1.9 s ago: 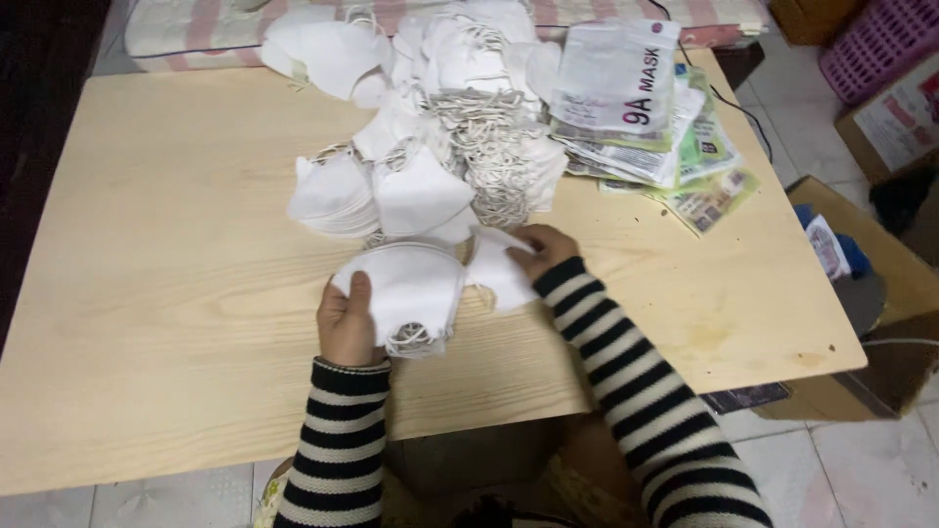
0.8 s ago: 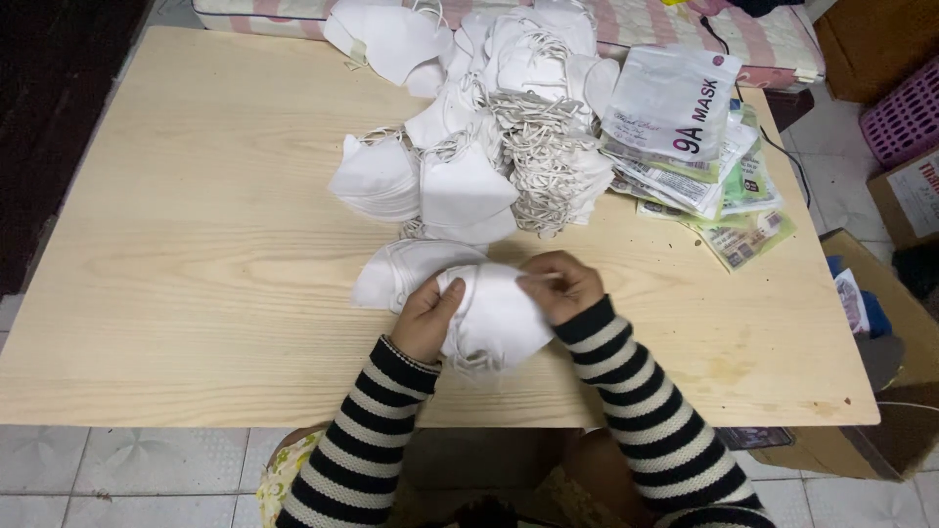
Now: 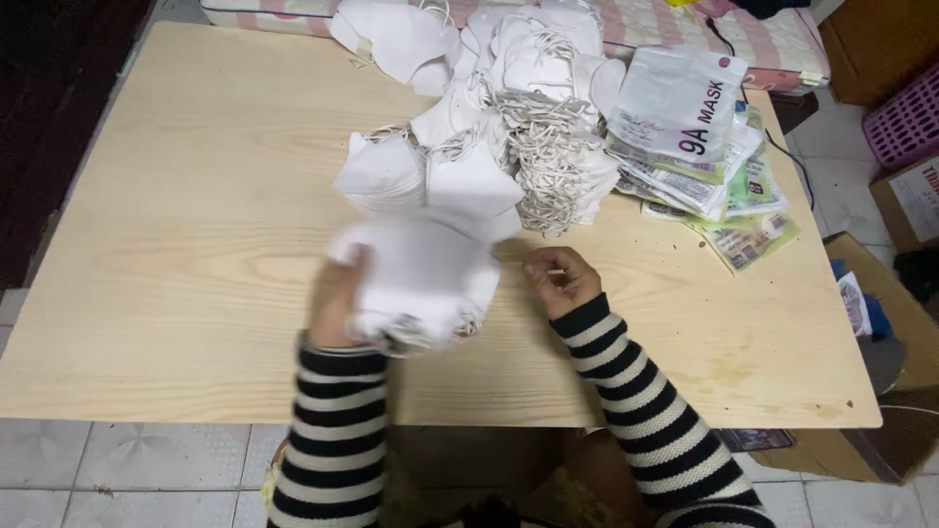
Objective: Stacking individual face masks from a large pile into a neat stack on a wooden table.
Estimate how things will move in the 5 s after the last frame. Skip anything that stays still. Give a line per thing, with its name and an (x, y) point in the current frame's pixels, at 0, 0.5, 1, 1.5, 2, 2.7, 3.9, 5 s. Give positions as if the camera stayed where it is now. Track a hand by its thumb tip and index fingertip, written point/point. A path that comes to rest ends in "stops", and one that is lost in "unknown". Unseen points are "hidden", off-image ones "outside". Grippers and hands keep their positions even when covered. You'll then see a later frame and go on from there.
stack of white face masks: (415, 279) (316, 246) (356, 247) (374, 250) (407, 261) (455, 288) (483, 310) (483, 317)
small pile of white face masks: (417, 275) (432, 277) (517, 279) (570, 253) stops
white face mask: hidden hidden (466, 288) (466, 288) (478, 266) (488, 321) hidden hidden
white face mask: hidden hidden hidden hidden hidden hidden (553, 258) (494, 313)
left hand: (393, 223)/(380, 253) (323, 223)/(339, 228) (306, 229)/(309, 222) (336, 230)/(338, 223) (374, 246)/(367, 226) (446, 272)/(453, 254) (463, 285)/(482, 276) (476, 282)/(479, 275)
right hand: (526, 264)/(529, 258) (459, 283)/(486, 234) (532, 284)/(550, 244) (504, 305)/(510, 280) (471, 312)/(457, 299) (500, 305)/(501, 288) (550, 276)/(576, 231) (502, 290)/(503, 271)

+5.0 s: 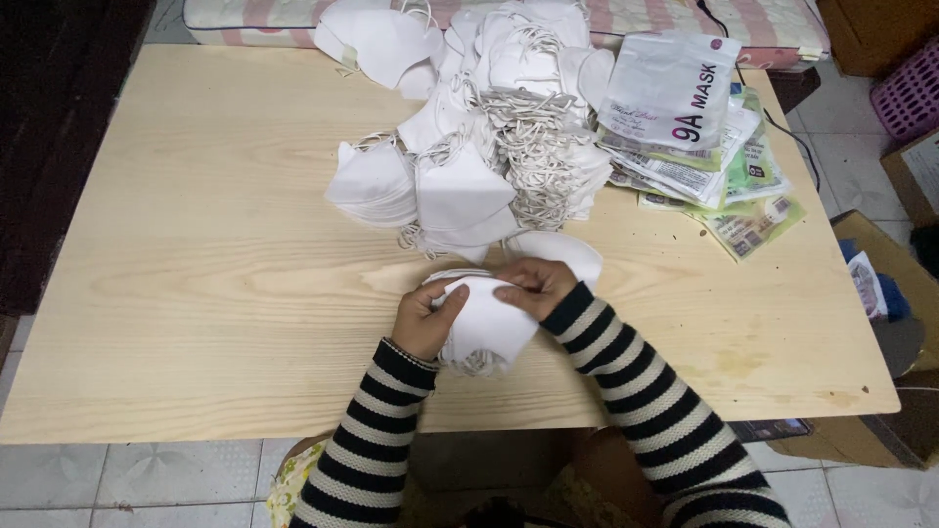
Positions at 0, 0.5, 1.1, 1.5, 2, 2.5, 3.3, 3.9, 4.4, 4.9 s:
white face mask: hidden (547, 258) (527, 303) (494, 314) hidden hidden hidden hidden hidden hidden
white face mask: hidden hidden hidden hidden (541, 257) (549, 257) (499, 313) hidden hidden hidden
white face mask: hidden hidden hidden hidden hidden hidden hidden (539, 257) (543, 261) (508, 312)
left hand: (468, 288)/(471, 280) (458, 282)/(464, 275) (450, 277)/(463, 281) (465, 285)/(474, 282) (457, 281)/(464, 275) (452, 281)/(458, 273) (459, 282)/(469, 278) (462, 284)/(470, 277) (457, 282)/(464, 276) (456, 279)/(464, 274)
right hand: (497, 293)/(497, 274) (548, 274)/(567, 229) (533, 286)/(536, 265) (498, 296)/(501, 281) (540, 271)/(560, 229) (569, 242)/(575, 229) (507, 289)/(510, 279) (549, 261)/(560, 231) (559, 252)/(561, 243) (516, 285)/(521, 278)

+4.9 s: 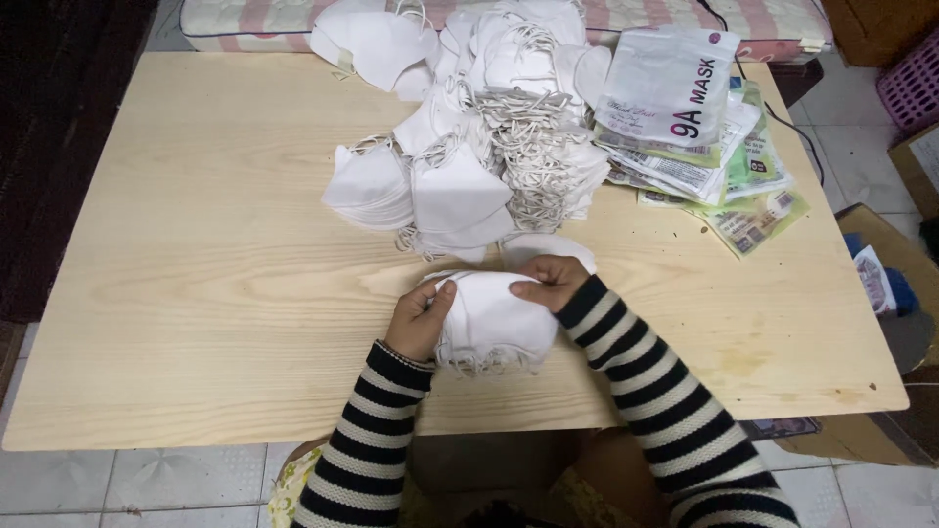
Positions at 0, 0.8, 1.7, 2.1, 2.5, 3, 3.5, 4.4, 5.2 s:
white face mask: hidden (537, 257) (532, 286) (494, 313) hidden hidden hidden hidden hidden
white face mask: hidden hidden hidden hidden hidden (535, 256) (538, 260) (491, 314) hidden
right hand: (514, 286)/(519, 278) (548, 268)/(560, 229) (543, 264)/(551, 249) (506, 283)/(511, 277) (549, 252)/(552, 240) (543, 270)/(561, 225) (553, 251)/(556, 238) (503, 286)/(506, 279) (551, 256)/(556, 231)

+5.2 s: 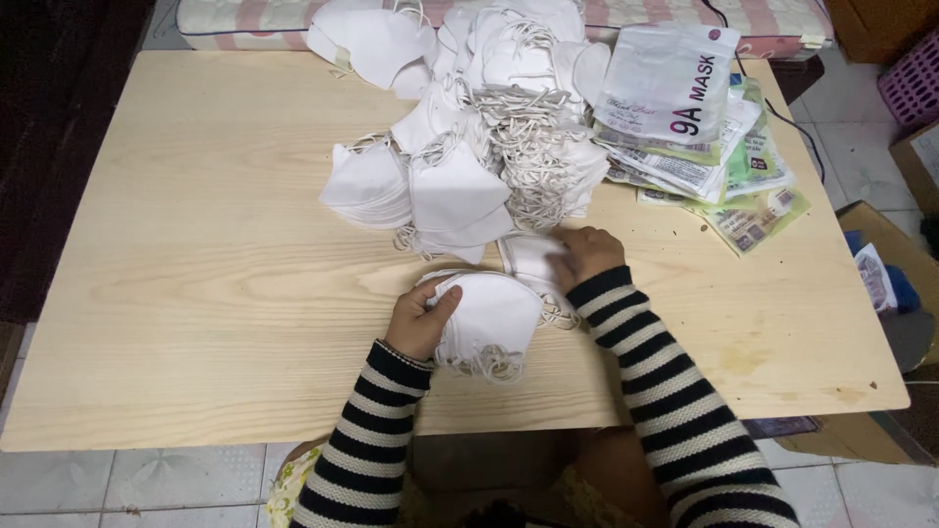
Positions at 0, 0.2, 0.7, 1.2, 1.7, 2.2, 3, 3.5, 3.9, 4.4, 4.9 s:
stack of white face masks: (486, 318) (486, 318) (474, 323) (481, 326) (477, 323) (479, 326) (483, 313) (482, 311) (474, 310) (485, 316) (476, 296)
white face mask: (534, 258) (552, 253) (513, 315) (499, 316) (490, 311) (504, 323) hidden hidden hidden hidden hidden
white face mask: hidden hidden hidden hidden hidden hidden (532, 257) (532, 257) (536, 266) (494, 307) hidden
left hand: (465, 287)/(468, 277) (460, 286)/(463, 276) (454, 279)/(460, 273) (452, 279)/(468, 279) (451, 279)/(465, 282) (467, 288)/(472, 280) (450, 286)/(465, 279) (461, 308)/(467, 296) (463, 298)/(468, 279) (462, 292)/(459, 290) (439, 272)/(441, 264)
right hand: (551, 256)/(555, 231) (572, 231)/(578, 221) (523, 284)/(526, 265) (504, 285)/(509, 274) (509, 273)/(511, 264) (502, 285)/(504, 280) (540, 275)/(555, 232) (551, 254)/(552, 240) (563, 238)/(565, 228) (511, 269)/(513, 258) (541, 270)/(552, 231)

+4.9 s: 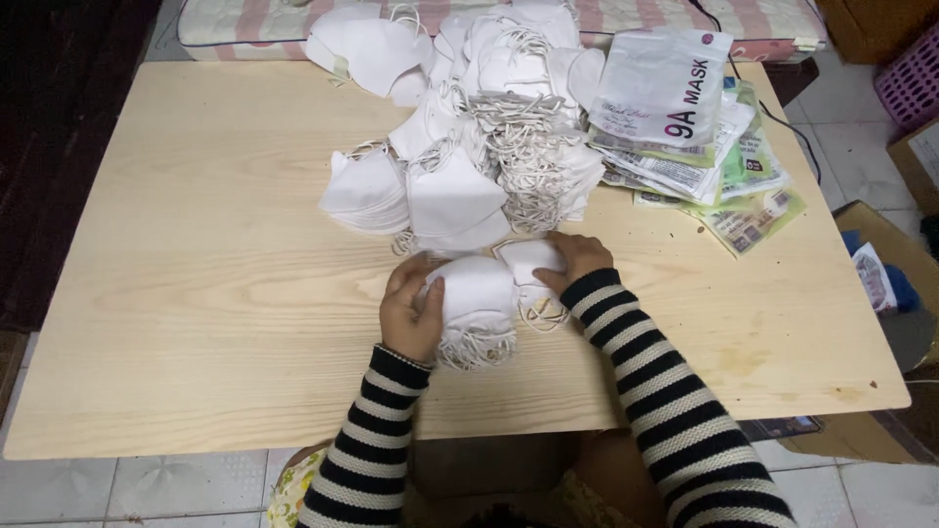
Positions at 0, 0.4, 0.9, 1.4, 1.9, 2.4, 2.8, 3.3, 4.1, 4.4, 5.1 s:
stack of white face masks: (474, 301) (473, 294) (477, 284) (478, 319) (467, 319) (446, 298) (449, 300) (462, 312) (455, 298) stops
white face mask: (531, 263) (564, 242) (560, 303) (498, 311) (482, 310) hidden hidden hidden hidden hidden hidden
white face mask: hidden hidden hidden hidden hidden (530, 265) (535, 267) (481, 301) hidden hidden hidden
left hand: (437, 277)/(440, 269) (422, 280)/(431, 270) (430, 252)/(443, 247) (451, 285)/(461, 295) (447, 285)/(459, 275) (392, 272)/(402, 258) (397, 275)/(407, 261) (420, 275)/(436, 266) (407, 271)/(417, 258) stops
right hand: (539, 274)/(550, 235) (586, 227)/(593, 219) (567, 263)/(563, 257) (503, 286)/(505, 275) (494, 288)/(497, 279) (533, 276)/(554, 231) (549, 245)/(559, 238) (500, 277)/(508, 273) (532, 277)/(544, 237) (532, 280)/(547, 235) (540, 276)/(547, 258)

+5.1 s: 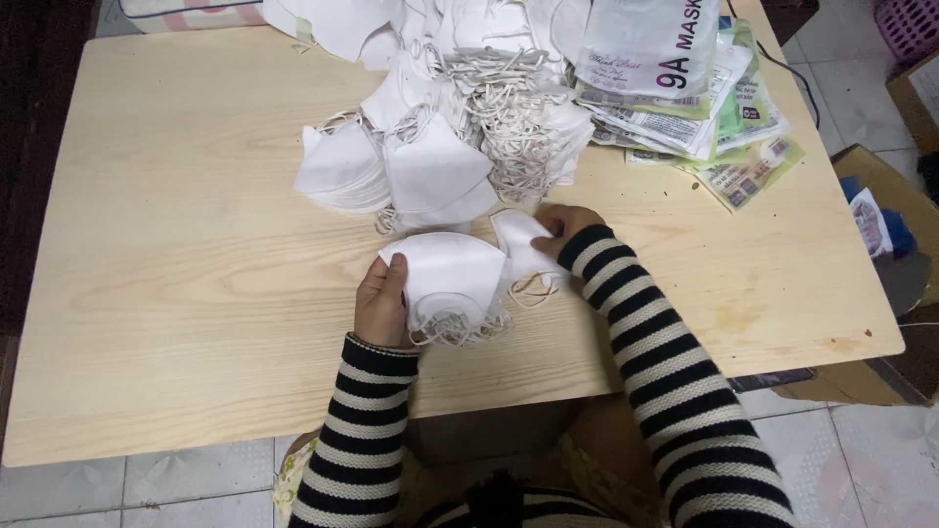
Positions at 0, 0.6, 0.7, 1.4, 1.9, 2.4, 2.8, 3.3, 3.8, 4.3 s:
stack of white face masks: (448, 279) (447, 292) (449, 295) (455, 289) (463, 291) (440, 277) (402, 264) (427, 266) (442, 274) (444, 279)
white face mask: (525, 245) (481, 289) (470, 291) hidden hidden hidden hidden hidden hidden hidden
small pile of white face masks: hidden hidden hidden hidden hidden hidden (463, 299) (524, 221) stops
left hand: (399, 252)/(408, 238) (411, 256)/(421, 241) (411, 257)/(424, 241) (404, 255)/(419, 241) (400, 252)/(423, 243) (395, 251)/(402, 238) (358, 247)/(366, 233) (380, 248)/(385, 234) (406, 254)/(413, 246) (410, 255)/(419, 249)
right hand: (534, 245)/(541, 225) (492, 267)/(491, 239) (476, 270)/(480, 250) (476, 250)/(474, 236) (483, 252)/(487, 242) (504, 213)/(502, 207) (458, 306)/(462, 251) (548, 222)/(557, 180) (546, 216)/(548, 184) (544, 221)/(554, 213)

